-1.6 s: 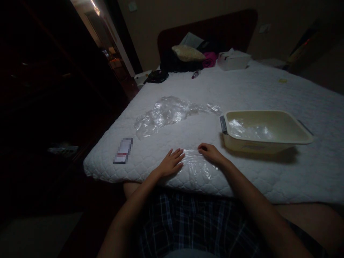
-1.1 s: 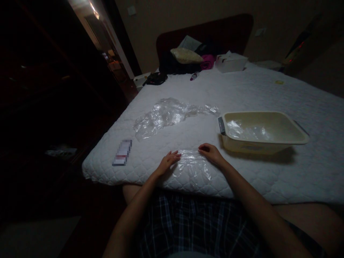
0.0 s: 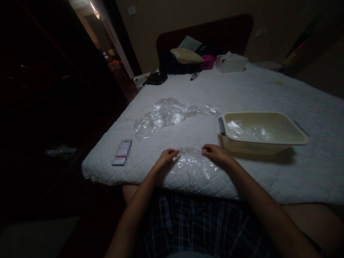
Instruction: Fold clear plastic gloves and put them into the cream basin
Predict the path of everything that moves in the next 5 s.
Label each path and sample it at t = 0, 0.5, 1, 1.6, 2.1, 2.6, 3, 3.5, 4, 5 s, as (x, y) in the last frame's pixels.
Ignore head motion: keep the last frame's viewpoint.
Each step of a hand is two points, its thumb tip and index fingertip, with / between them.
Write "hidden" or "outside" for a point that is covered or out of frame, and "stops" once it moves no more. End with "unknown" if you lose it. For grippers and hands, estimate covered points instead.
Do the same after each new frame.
left hand: (177, 151)/(177, 154) (180, 144)/(177, 145) (181, 146)/(177, 148) (180, 148)/(176, 148) (178, 148)/(175, 148) (177, 147)/(176, 148) (178, 151)/(177, 150) (180, 151)/(177, 149) (181, 153)/(178, 146) (177, 171)/(185, 164)
right hand: (203, 153)/(202, 152) (200, 153)/(199, 151) (201, 147)/(200, 149) (200, 149)/(200, 153) (200, 156)/(199, 153) (201, 154)/(201, 155) (202, 153)/(203, 154) (202, 153)/(202, 154) (201, 153)/(202, 153) (213, 167)/(205, 165)

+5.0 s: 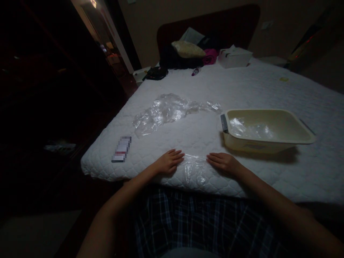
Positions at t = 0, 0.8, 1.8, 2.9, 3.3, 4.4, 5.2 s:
clear plastic glove: (195, 168) (192, 162) (191, 161) (191, 159) (194, 158) (192, 156) (191, 153)
left hand: (177, 168)/(186, 162) (180, 161)/(187, 154) (177, 161)/(182, 158) (181, 154)/(180, 149) unknown
right hand: (214, 165)/(206, 163) (197, 152)/(199, 155) (200, 156)/(206, 155) (200, 154)/(204, 153) (207, 146)/(207, 146) (203, 153)/(205, 151) (204, 150)/(204, 150)

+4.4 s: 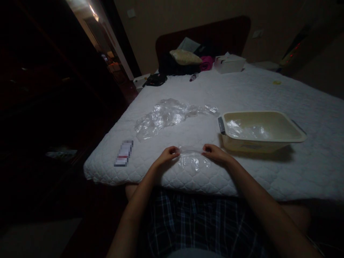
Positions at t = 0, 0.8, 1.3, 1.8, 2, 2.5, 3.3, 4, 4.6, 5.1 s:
clear plastic glove: (192, 158) (191, 155) (190, 157) (191, 158) (192, 158) (184, 157) (187, 160) (192, 164) (190, 159) (190, 162)
left hand: (181, 154)/(180, 153) (177, 152)/(177, 149) (173, 156)/(175, 158) (177, 160)/(177, 159) (178, 161)/(178, 158) (177, 161)/(178, 157) (179, 161)/(181, 161) (187, 174)/(193, 171) (183, 160)/(185, 157) (185, 161)/(188, 159)

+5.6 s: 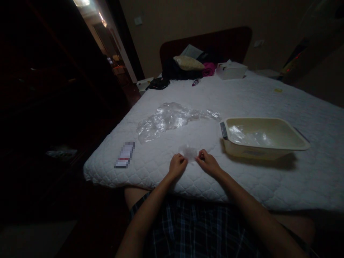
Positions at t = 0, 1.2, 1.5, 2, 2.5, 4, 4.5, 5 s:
clear plastic glove: (189, 153) (185, 149) (186, 153) (190, 156) (192, 158) (263, 133) (259, 136) (258, 137)
left hand: (186, 160)/(186, 164) (180, 158)/(183, 152) (183, 158)/(188, 153) (186, 158)/(188, 159) (188, 155)/(188, 158) (191, 142)/(189, 147) stops
right hand: (197, 158)/(198, 156) (191, 162)/(186, 154) (191, 163)/(187, 154) (194, 160)/(194, 149) (196, 156)/(195, 157) (263, 134)/(260, 133) (267, 135)/(264, 132) (265, 135)/(262, 132)

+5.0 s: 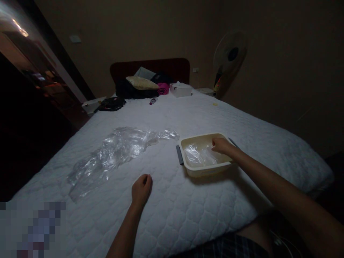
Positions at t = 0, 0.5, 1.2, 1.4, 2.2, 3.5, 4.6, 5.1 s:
clear plastic glove: (89, 175) (89, 175) (89, 175) (89, 175) (90, 175) (145, 226) (150, 208) (156, 196)
left hand: (150, 176)/(150, 182) (150, 177)/(150, 182) (149, 176)/(150, 182) (149, 176)/(150, 181) (102, 192)/(101, 185) (141, 223)/(142, 227) (144, 189)/(144, 187) (129, 182)/(140, 192)
right hand: (214, 149)/(212, 147) (215, 156)/(213, 154) (213, 154)/(208, 152) (203, 144)/(201, 145) (150, 179)/(150, 173) (158, 171)/(156, 172) (150, 192)/(150, 193) (164, 178)/(164, 177)

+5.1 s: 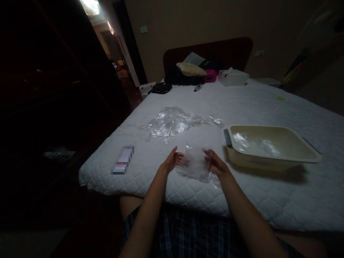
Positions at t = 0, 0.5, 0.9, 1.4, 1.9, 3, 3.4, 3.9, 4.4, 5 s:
clear plastic glove: (196, 166) (194, 167) (192, 167) (187, 174) (185, 179) (190, 170) (188, 166) stops
left hand: (177, 147)/(184, 157) (182, 152)/(185, 154) (178, 151)/(183, 152) (169, 148)/(178, 155) (167, 148)/(178, 154) (177, 147)/(177, 149) (162, 148)/(163, 147) (156, 148)/(159, 148) (164, 156)/(165, 151) (172, 159)/(174, 159)
right hand: (208, 153)/(206, 152) (203, 152)/(200, 150) (200, 152)/(198, 151) (188, 152)/(183, 147) (194, 151)/(190, 146) (201, 151)/(201, 147) (200, 151)/(197, 148) (163, 177)/(165, 175) (169, 165)/(166, 165) (179, 155)/(180, 156)

